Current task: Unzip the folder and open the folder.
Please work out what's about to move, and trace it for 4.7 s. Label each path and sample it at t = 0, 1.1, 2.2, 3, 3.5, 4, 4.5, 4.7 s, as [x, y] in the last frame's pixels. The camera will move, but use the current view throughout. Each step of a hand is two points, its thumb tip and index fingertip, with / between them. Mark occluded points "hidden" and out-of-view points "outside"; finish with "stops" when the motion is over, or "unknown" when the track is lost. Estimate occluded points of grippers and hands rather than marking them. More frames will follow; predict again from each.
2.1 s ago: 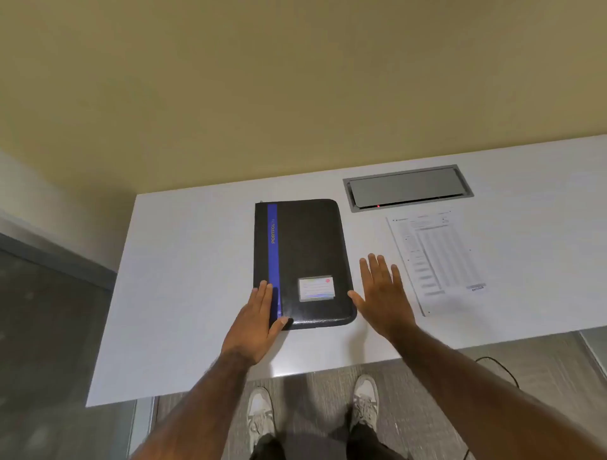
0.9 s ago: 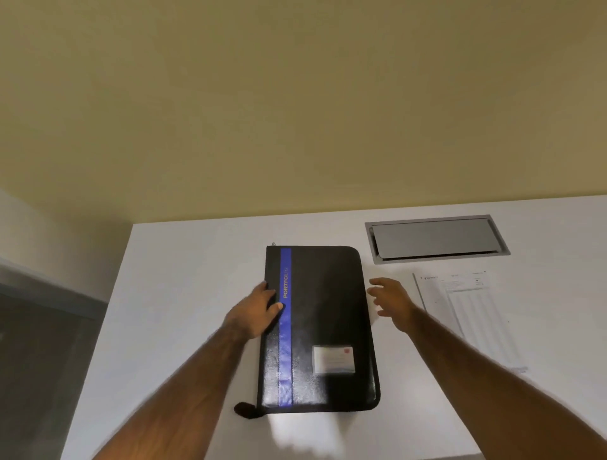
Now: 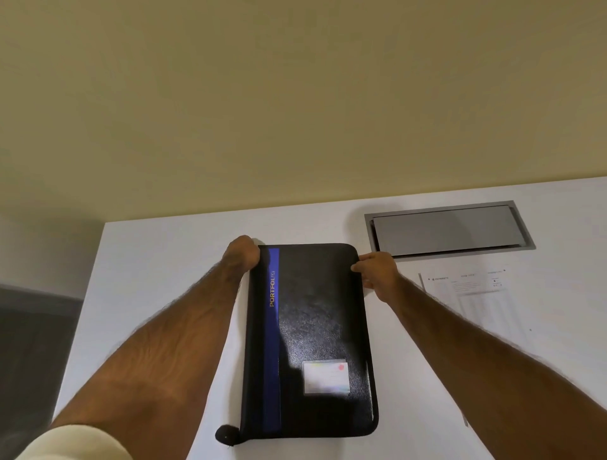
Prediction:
left hand: [252, 247]/[250, 252] [263, 236]/[246, 232] [324, 234]/[314, 228] [358, 237]/[357, 241] [351, 236]/[353, 240] [356, 230]/[345, 239] [340, 242]/[339, 240] [340, 242]/[340, 240]
right hand: [353, 268]/[354, 264] [353, 255]/[359, 260] [354, 256]/[360, 259] [363, 254]/[360, 250] [353, 245]/[352, 249] [355, 247]/[354, 245] [361, 247]/[359, 252] [365, 258]/[365, 263]

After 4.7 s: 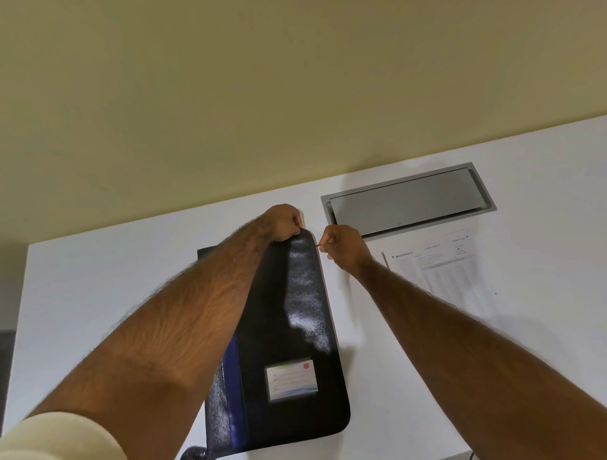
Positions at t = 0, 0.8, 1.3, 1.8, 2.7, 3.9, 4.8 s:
left hand: [296, 231]/[296, 229] [321, 281]/[326, 282] [307, 265]/[315, 262] [319, 281]/[339, 272] [342, 349]/[346, 342] [347, 368]/[350, 380] [354, 408]/[362, 419]
right hand: [324, 245]/[324, 250] [341, 296]/[339, 303] [352, 337]/[346, 338] [366, 380]/[362, 381] [367, 402]/[364, 413] [350, 372]/[347, 369] [348, 363]/[344, 367]

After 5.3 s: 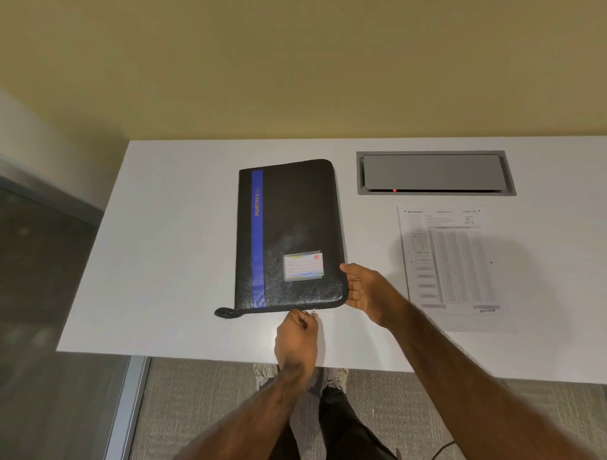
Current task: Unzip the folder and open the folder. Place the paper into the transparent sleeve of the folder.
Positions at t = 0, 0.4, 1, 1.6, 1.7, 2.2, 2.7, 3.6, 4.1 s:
black zip folder with blue stripe: [290, 235] [290, 235] [284, 238] [262, 240] [254, 236] [234, 240] [225, 243] [223, 247] [223, 248]
left hand: [310, 313]/[309, 325] [245, 318]/[245, 329] [213, 323]/[212, 331] [229, 299]/[224, 282] [217, 296]/[222, 292] [199, 293]/[207, 298] [120, 285]/[103, 286] [147, 282]/[132, 264] [171, 279]/[158, 261]
right hand: [345, 264]/[338, 271] [339, 267]/[337, 270] [331, 281]/[331, 286] [216, 263]/[230, 272] [180, 261]/[202, 273] [272, 293]/[284, 274] [293, 293]/[299, 278] [289, 285]/[313, 260] [292, 279]/[314, 259]

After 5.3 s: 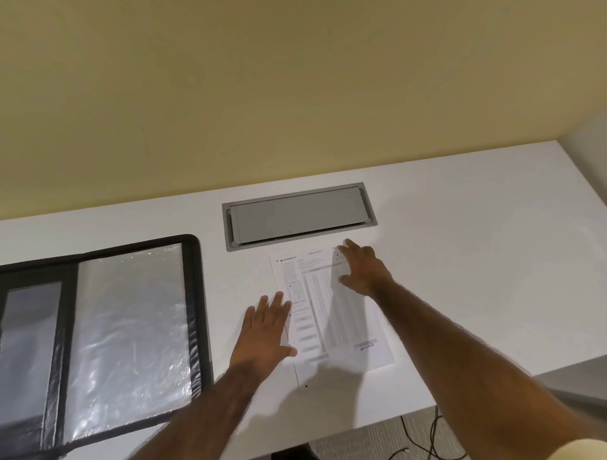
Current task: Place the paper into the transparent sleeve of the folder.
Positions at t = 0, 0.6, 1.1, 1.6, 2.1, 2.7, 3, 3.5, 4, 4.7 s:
printed white paper sheets: [329, 310] [331, 307] [331, 308] [329, 300] [321, 255] [317, 255] [322, 262] [321, 267] [325, 271] [253, 268]
left hand: [296, 345]/[285, 298] [298, 344]/[286, 297] [298, 343]/[286, 297] [308, 328]/[283, 287] [294, 262]/[291, 243] [287, 260]/[280, 241] [293, 263]/[283, 239] [297, 264]/[290, 248] [297, 271]/[291, 256] [207, 248]/[203, 237]
right hand: [343, 281]/[342, 251] [331, 267]/[340, 241] [325, 256]/[341, 237] [361, 292]/[350, 283] [361, 265]/[354, 244] [353, 276]/[347, 248] [360, 275]/[360, 243] [361, 278]/[352, 255] [364, 277]/[354, 260] [298, 257]/[285, 243]

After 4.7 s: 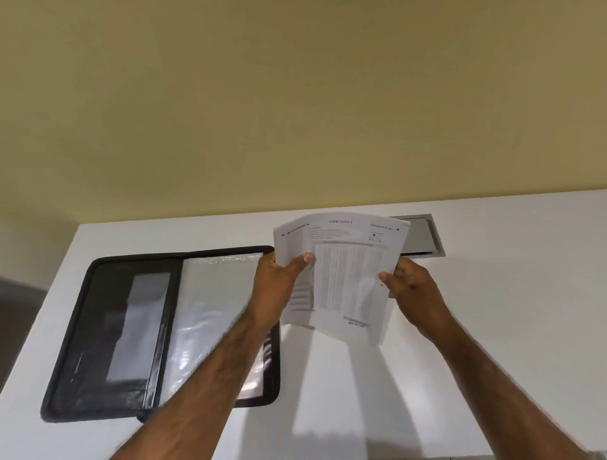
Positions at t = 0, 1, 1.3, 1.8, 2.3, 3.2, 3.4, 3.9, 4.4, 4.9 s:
printed white paper sheets: [339, 276] [219, 188] [222, 194] [220, 186] [215, 182] [190, 209] [186, 211] [183, 210] [188, 212] [191, 215]
left hand: [304, 254]/[304, 244] [199, 272]/[201, 258] [194, 267]/[197, 267] [202, 264]/[202, 266] [199, 263]/[199, 265] [205, 265]/[204, 271] [220, 263]/[217, 270] [232, 251]/[232, 259] [230, 246]/[231, 252] [230, 245]/[234, 252]
right hand: [377, 272]/[366, 258] [251, 190]/[254, 193] [257, 189]/[259, 189] [254, 180]/[255, 178] [248, 174]/[250, 173] [217, 189]/[222, 191] [214, 193]/[218, 194] [210, 195]/[210, 195] [216, 199]/[217, 199] [219, 200]/[221, 200]

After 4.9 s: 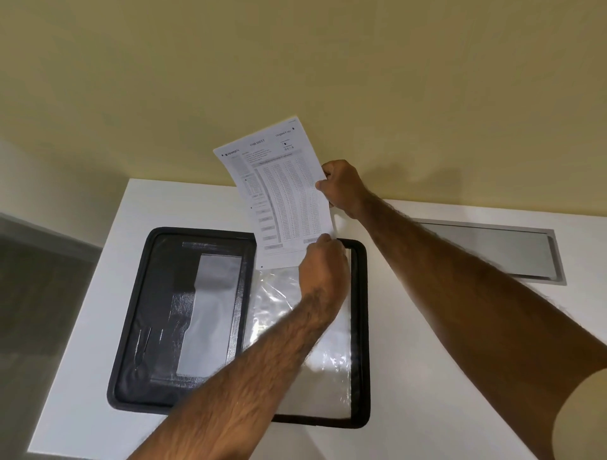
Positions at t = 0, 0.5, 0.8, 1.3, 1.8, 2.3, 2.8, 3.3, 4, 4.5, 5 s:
printed white paper sheets: [283, 197] [290, 200] [291, 201] [293, 203] [300, 211] [301, 229] [305, 237] [305, 244] [306, 255] [303, 262] [303, 280]
left hand: [336, 247]/[338, 256] [338, 243]/[336, 243] [339, 243]/[344, 244] [353, 275]/[356, 259] [337, 236]/[349, 231] [346, 242]/[353, 240] [323, 257]/[324, 249] [319, 251]/[323, 257] [340, 268]/[336, 268] [341, 239]/[341, 250] [339, 250]/[347, 254]
right hand: [322, 184]/[321, 183] [329, 186]/[326, 185] [330, 188]/[324, 187] [333, 191]/[333, 191] [340, 203]/[340, 202] [339, 227]/[333, 224] [337, 231]/[332, 220] [344, 208]/[340, 197] [352, 222]/[339, 208] [348, 231]/[330, 218] [343, 216]/[329, 208]

